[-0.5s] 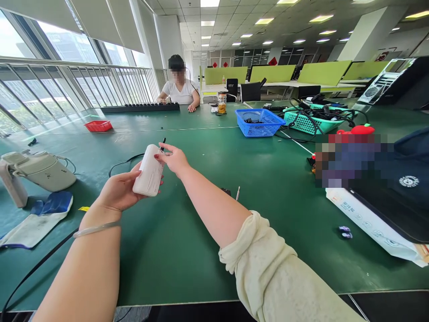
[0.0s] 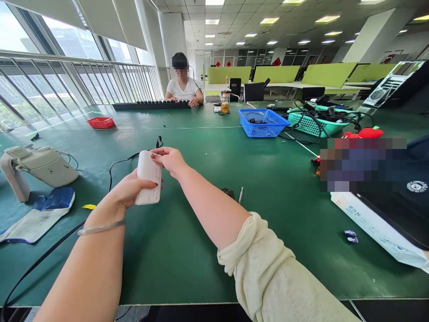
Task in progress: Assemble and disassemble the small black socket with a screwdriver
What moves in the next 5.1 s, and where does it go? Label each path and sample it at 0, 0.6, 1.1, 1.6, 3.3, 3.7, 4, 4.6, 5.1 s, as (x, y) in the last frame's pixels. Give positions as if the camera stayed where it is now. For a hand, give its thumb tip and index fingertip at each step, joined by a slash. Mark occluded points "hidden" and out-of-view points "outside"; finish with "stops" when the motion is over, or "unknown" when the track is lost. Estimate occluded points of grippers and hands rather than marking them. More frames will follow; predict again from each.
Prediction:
white power bank with cable and strap: (148, 178) (145, 177) (140, 182) (131, 178) (145, 185) stops
black smartphone: (399, 221) (399, 221) (399, 221) (399, 221) (399, 221) (396, 211) (399, 215) (180, 163) (162, 176)
left hand: (160, 185)/(157, 169) (153, 168)/(154, 171) (153, 172)/(154, 178) (147, 169)/(126, 164) (131, 192)/(134, 188) (129, 191)/(133, 187) (131, 194)/(135, 196) (146, 197)/(146, 197) (148, 199)/(147, 206)
right hand: (148, 155)/(147, 153) (148, 159)/(148, 154) (151, 166)/(155, 168) (156, 218)/(154, 226) (288, 183)/(284, 186) (372, 203)/(381, 196) (372, 200)/(389, 181) (186, 159)/(189, 152) (167, 171)/(172, 166)

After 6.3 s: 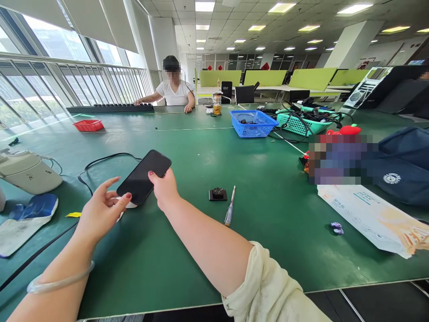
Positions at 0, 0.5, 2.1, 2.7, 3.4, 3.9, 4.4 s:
white power bank with cable and strap: (132, 202) (132, 202) (139, 193) (140, 193) (140, 193) (92, 229) (85, 237)
black smartphone: (143, 178) (128, 183) (137, 184) (138, 184) (138, 183) (86, 220) (79, 227)
left hand: (136, 193)/(123, 181) (134, 191)/(109, 177) (147, 178)/(132, 163) unknown
right hand: (147, 172)/(154, 167) (144, 176)/(146, 169) (163, 173)/(161, 170) (163, 174)/(160, 170) (162, 174)/(160, 170) (162, 176)/(159, 172) (148, 179)/(146, 173)

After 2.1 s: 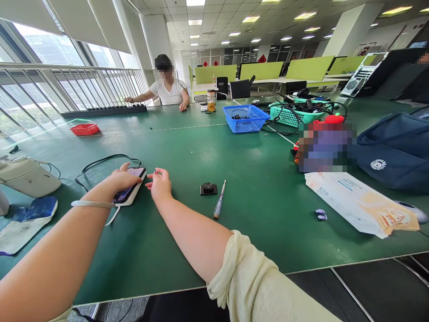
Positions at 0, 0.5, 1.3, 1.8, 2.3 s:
white power bank with cable and strap: (131, 191) (131, 191) (131, 191) (88, 227) (81, 235)
black smartphone: (129, 183) (129, 183) (129, 183) (82, 220) (75, 226)
right hand: (155, 172)/(153, 169) (155, 173)/(152, 169) (154, 173)/(152, 170) (153, 174)/(151, 171) (139, 179)/(138, 173)

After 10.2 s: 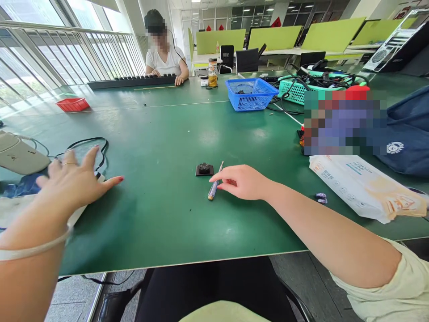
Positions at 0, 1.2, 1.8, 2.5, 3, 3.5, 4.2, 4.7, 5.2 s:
clear-handled screwdriver: (215, 182) (237, 155) (229, 163) (225, 165) (227, 163) (228, 161) (230, 169) (230, 171) (231, 151)
left hand: (123, 167)/(96, 147) (205, 172)/(207, 163) stops
right hand: (220, 184)/(210, 183) (230, 155)/(229, 155) (225, 165)/(221, 166) (223, 167)/(222, 168) (222, 163)/(224, 162) (224, 161)/(227, 163) (226, 166)/(227, 174) (226, 168)/(226, 175) (234, 146)/(242, 149)

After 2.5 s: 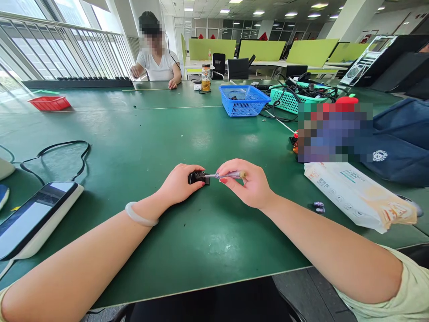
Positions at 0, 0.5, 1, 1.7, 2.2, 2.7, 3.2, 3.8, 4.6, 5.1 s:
clear-handled screwdriver: (225, 175) (226, 173) (227, 171) (230, 180) (229, 182) (229, 160) (233, 160) (232, 161) (232, 161) (235, 160)
right hand: (222, 177)/(221, 179) (221, 174)/(223, 171) (223, 171)/(226, 172) (226, 177)/(226, 185) (225, 178)/(225, 186) (234, 155)/(240, 158) (243, 146)/(239, 155) (240, 148)/(236, 159) (239, 151)/(235, 159) (246, 144)/(240, 156)

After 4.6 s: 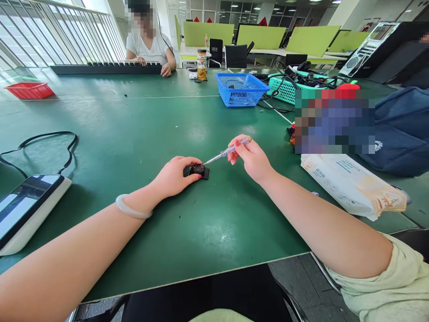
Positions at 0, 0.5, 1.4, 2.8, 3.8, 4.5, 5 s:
small black socket: (196, 171) (197, 171) (200, 171) (211, 198) (203, 177) stops
clear-handled screwdriver: (227, 151) (231, 150) (223, 165) (236, 161) (234, 155) stops
left hand: (199, 174)/(202, 165) (200, 175)/(203, 166) (202, 177)/(204, 167) (214, 212)/(209, 193) (207, 183)/(206, 173) stops
right hand: (235, 139)/(230, 150) (242, 133)/(236, 146) (224, 154)/(229, 157) (233, 142)/(238, 155) (234, 140)/(239, 149) (233, 138)/(238, 149) (237, 138)/(239, 149)

